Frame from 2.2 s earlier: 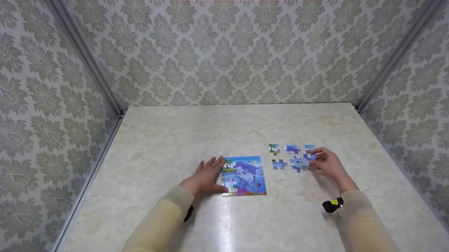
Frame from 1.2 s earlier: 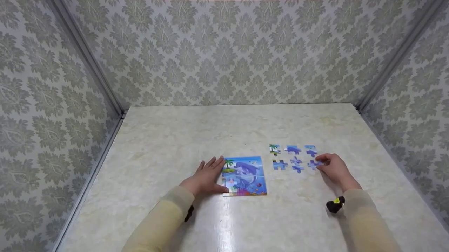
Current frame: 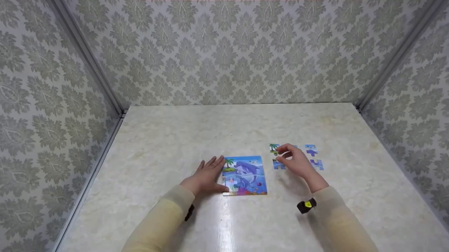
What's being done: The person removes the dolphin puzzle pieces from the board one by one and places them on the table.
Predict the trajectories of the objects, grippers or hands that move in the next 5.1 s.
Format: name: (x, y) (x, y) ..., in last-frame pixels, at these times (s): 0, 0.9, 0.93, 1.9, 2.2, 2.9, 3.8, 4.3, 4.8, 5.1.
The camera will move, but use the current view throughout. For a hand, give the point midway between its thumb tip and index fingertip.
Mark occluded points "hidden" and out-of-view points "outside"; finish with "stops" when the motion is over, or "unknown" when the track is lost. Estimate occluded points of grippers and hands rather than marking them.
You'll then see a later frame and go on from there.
green and blue corner puzzle piece: (231, 186) (231, 186) (231, 186) (231, 184) (231, 183) (240, 183) (282, 179) (281, 182) stops
right hand: (272, 153) (232, 175) (231, 176) (227, 181) (228, 180) (237, 171) (277, 171) (277, 175) (278, 169) (270, 167)

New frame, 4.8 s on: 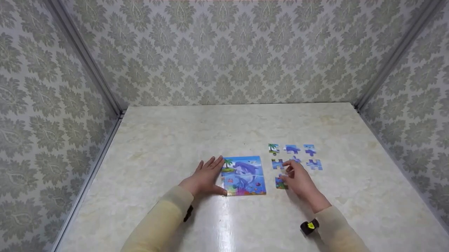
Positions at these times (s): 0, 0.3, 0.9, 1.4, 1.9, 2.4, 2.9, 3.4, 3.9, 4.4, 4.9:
blue and magenta edge puzzle piece: (243, 188) (243, 188) (243, 188) (241, 187) (242, 186) (243, 185) (253, 180) (275, 174) (298, 175) (301, 182) (302, 184)
right hand: (276, 169) (269, 167) (245, 176) (239, 183) (240, 182) (243, 179) (252, 174) (274, 169) (295, 170) (298, 178) (296, 172)

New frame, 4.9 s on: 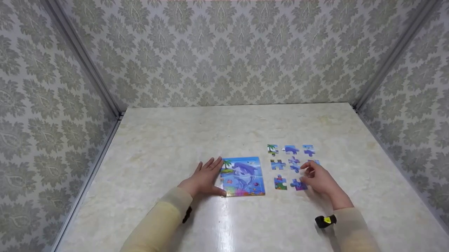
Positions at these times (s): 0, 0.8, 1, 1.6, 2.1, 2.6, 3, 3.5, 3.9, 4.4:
blue corner puzzle piece with red fish: (257, 188) (257, 188) (257, 188) (257, 186) (255, 185) (273, 176) (297, 174) (318, 180) stops
right hand: (295, 172) (263, 166) (255, 169) (246, 182) (249, 178) (268, 170) (290, 168) (312, 173) stops

